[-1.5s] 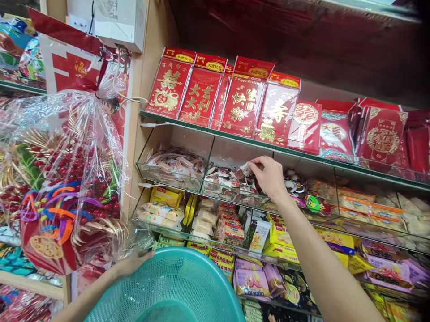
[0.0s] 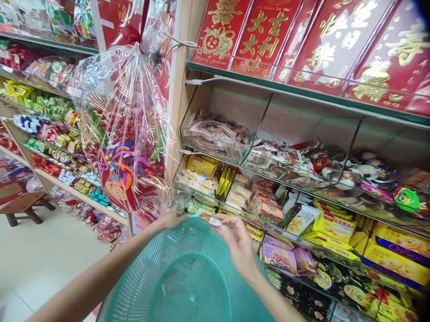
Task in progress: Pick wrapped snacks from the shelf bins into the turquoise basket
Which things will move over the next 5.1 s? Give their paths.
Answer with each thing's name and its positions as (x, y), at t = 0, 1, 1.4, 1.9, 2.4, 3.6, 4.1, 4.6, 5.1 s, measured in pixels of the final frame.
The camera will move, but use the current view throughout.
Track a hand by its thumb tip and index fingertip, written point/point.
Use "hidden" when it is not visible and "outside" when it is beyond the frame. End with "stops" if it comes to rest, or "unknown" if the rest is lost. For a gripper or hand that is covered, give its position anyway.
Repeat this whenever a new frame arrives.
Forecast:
turquoise plastic basket: hidden (188, 299) (190, 298) (195, 260) (204, 242) (206, 243) (200, 260) (194, 272) (198, 252)
small red and white snack packet: (214, 221) (190, 265) (189, 254) stops
small red and white snack packet: hidden hidden hidden hidden (313, 138) (313, 130) (248, 176) (201, 245) (205, 249)
right hand: (224, 226)/(222, 224) (194, 259)/(181, 247) (204, 233)/(194, 229) (215, 228)/(207, 227) (316, 137)/(311, 137) (329, 129)/(320, 131) (253, 189)/(253, 176) (203, 245)/(205, 247) (208, 253)/(206, 255)

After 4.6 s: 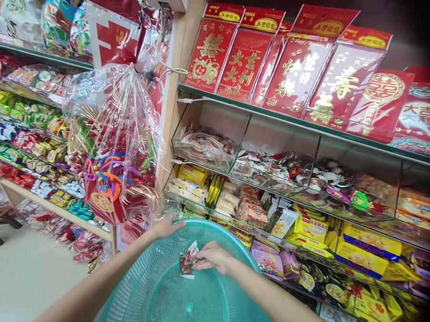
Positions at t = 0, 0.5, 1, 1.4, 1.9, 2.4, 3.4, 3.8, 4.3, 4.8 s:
turquoise plastic basket: (185, 284) (189, 263) (187, 253) (190, 249) (192, 248) (193, 251) (188, 275) (185, 287) (186, 298) (186, 299)
small red and white snack packet: (192, 255) (196, 260) (188, 263) stops
brown snack stick in clear wrapper: hidden hidden hidden hidden hidden hidden (172, 221) (182, 231) (199, 258) (195, 252)
left hand: (186, 222)/(180, 222) (182, 225)/(177, 226) (173, 236)/(170, 233) (171, 233)/(173, 229) stops
right hand: (194, 255)/(196, 257) (199, 263)/(197, 266) (197, 259)/(201, 261) (198, 216)/(201, 223) (214, 143)/(218, 140) (213, 145)/(216, 140) (176, 222)/(170, 225) (185, 233)/(183, 238) (193, 259)/(200, 259) (194, 261)/(196, 255)

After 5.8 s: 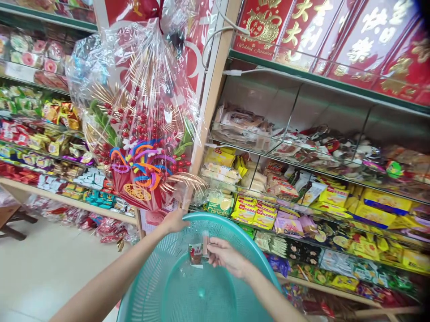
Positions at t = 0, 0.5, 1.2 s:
turquoise plastic basket: (200, 281) (203, 280) (213, 291)
brown snack stick in clear wrapper: (205, 246) (206, 240) (190, 266)
right hand: (206, 246)/(205, 248) (202, 243)/(205, 245) (193, 268)/(190, 265)

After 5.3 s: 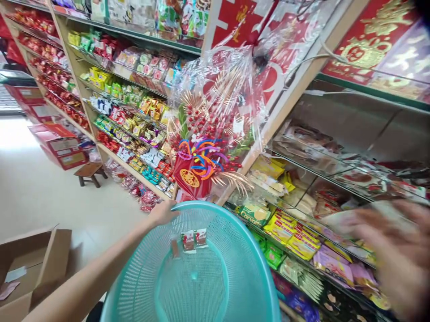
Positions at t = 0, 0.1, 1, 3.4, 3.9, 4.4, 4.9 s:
turquoise plastic basket: (193, 273) (185, 271) (72, 226) (108, 184) (90, 176) (97, 166) (107, 157)
brown snack stick in clear wrapper: hidden hidden (94, 196) (146, 149) (110, 164) (100, 156) (108, 149)
left hand: (179, 212)/(177, 212) (172, 210)/(171, 210) (70, 179)/(68, 181) (114, 154)/(116, 155) (98, 146)/(99, 148) (102, 141)/(102, 142) (109, 135)/(109, 136)

